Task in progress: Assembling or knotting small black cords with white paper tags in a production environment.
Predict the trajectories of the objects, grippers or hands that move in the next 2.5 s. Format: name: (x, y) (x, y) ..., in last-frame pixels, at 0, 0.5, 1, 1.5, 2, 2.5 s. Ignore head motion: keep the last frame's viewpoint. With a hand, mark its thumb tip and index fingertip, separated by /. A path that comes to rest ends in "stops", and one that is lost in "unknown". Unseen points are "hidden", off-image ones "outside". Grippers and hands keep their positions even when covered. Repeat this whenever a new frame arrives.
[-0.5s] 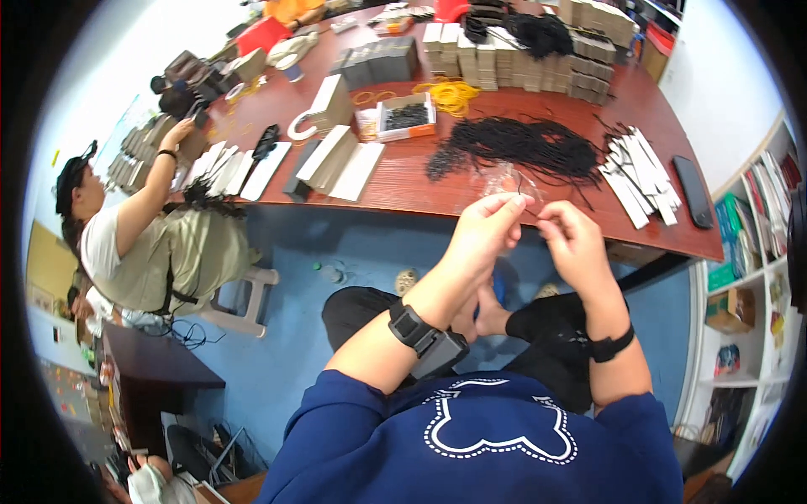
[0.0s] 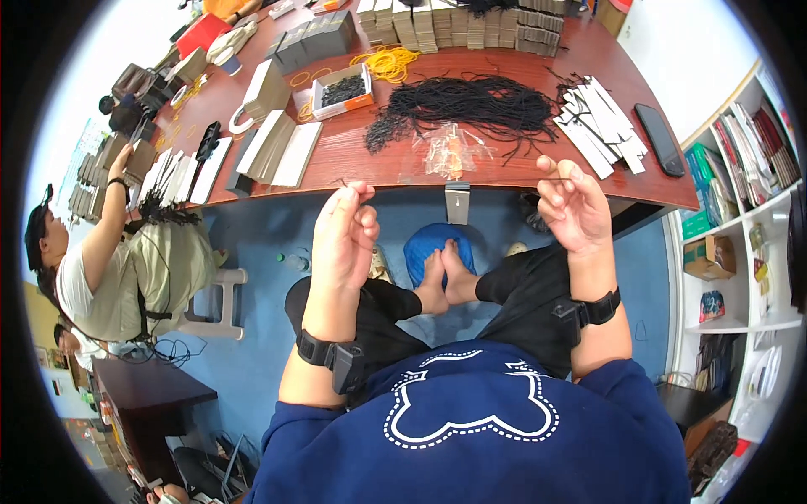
short black cord: (454, 184) (447, 221) (440, 256) (439, 271) (439, 262) (451, 255)
left hand: (347, 192)/(357, 186) (404, 215)/(409, 208) (431, 228)/(443, 226) (433, 228)/(444, 228) (437, 232)/(437, 218) (360, 136)/(354, 134)
right hand: (576, 168)/(568, 182) (534, 204)/(514, 213) (469, 240)/(453, 247) (466, 240)/(452, 250) (452, 233)/(447, 236) (463, 233)/(462, 241)

